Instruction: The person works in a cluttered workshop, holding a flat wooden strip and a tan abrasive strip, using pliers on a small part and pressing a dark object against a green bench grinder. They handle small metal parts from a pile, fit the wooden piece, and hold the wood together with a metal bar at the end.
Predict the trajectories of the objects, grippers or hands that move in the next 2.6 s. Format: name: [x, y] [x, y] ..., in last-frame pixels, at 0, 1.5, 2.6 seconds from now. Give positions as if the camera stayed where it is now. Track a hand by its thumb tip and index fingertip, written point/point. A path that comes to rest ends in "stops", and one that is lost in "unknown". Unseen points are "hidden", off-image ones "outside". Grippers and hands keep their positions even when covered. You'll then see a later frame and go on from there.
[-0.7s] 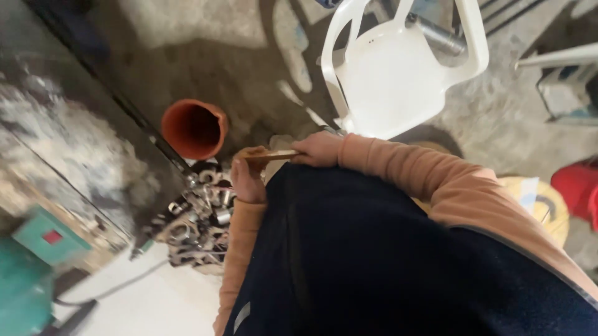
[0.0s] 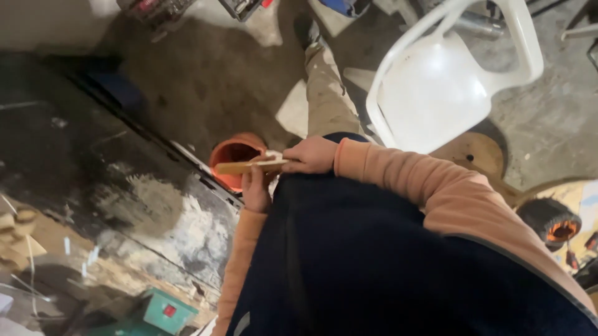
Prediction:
flat wooden strip: [252, 166] [199, 113] outside
left hand: [253, 164]/[266, 156] [212, 115]/[211, 124] [309, 38]/[324, 31]
right hand: [286, 167]/[289, 160] outside outside

